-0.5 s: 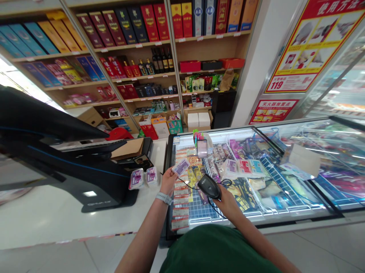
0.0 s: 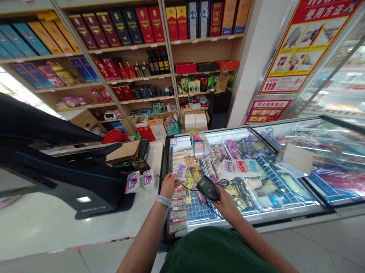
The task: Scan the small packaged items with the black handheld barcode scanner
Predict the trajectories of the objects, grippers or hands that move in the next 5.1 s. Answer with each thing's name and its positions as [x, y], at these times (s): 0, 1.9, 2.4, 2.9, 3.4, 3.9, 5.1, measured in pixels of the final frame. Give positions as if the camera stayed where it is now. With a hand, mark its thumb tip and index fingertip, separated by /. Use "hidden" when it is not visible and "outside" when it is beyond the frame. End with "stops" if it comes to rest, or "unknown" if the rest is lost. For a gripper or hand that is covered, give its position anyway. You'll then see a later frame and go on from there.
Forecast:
black handheld barcode scanner: [208, 189] hidden hidden hidden [216, 191] [213, 193] [210, 191]
small clear box with purple label: [180, 171] [227, 165] stops
left hand: [178, 176]/[176, 174] [229, 170]/[222, 169] [226, 171]/[221, 171] [199, 177]/[202, 174] [169, 186]/[170, 180] [159, 187]/[159, 180] [154, 184]/[151, 181]

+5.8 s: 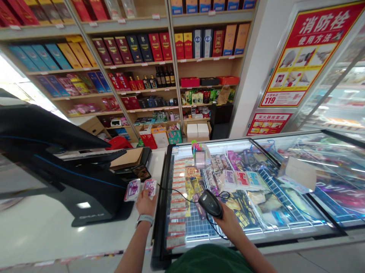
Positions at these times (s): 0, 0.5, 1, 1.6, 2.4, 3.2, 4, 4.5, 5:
small clear box with purple label: [150, 187] [158, 189] [165, 188] [170, 186] [174, 186] [179, 181] [183, 177] stops
left hand: [153, 195]/[149, 191] [158, 196]/[154, 189] [158, 187]/[162, 191] [172, 190]/[170, 189] [174, 190]/[172, 186] [179, 189]/[176, 179] [179, 184]/[177, 175] stops

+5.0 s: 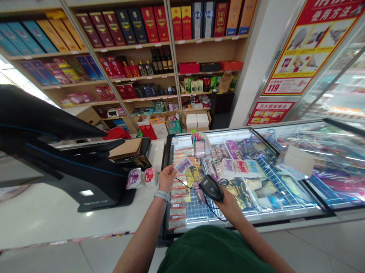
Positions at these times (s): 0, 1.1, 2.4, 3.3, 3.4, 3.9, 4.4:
black handheld barcode scanner: [211, 188] [211, 188] [211, 188] [215, 189] [215, 190] [226, 193] [233, 195]
small clear box with purple label: [183, 165] [183, 165] [182, 164] [190, 166] [194, 167] [217, 167] [229, 164]
left hand: [178, 170]/[176, 166] [177, 170]/[175, 165] [178, 169]/[175, 164] [187, 172]/[183, 170] [192, 173]/[188, 172] [214, 173]/[211, 172] [227, 171]/[221, 170]
right hand: [216, 199]/[212, 189] [216, 199]/[213, 189] [215, 198]/[212, 187] [219, 200]/[216, 191] [220, 200]/[217, 190] [229, 205]/[227, 193] [236, 207]/[234, 197]

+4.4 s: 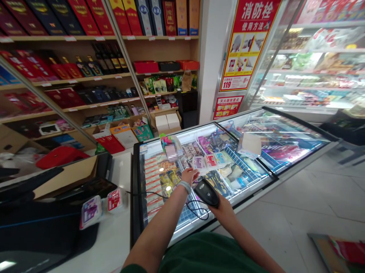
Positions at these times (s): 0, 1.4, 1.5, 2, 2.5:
black handheld barcode scanner: [206, 193] [188, 199] stops
left hand: [199, 169]/[194, 170] [152, 218]/[155, 215] [144, 223]/[147, 218] [127, 211]/[117, 199] [118, 211]/[120, 199]

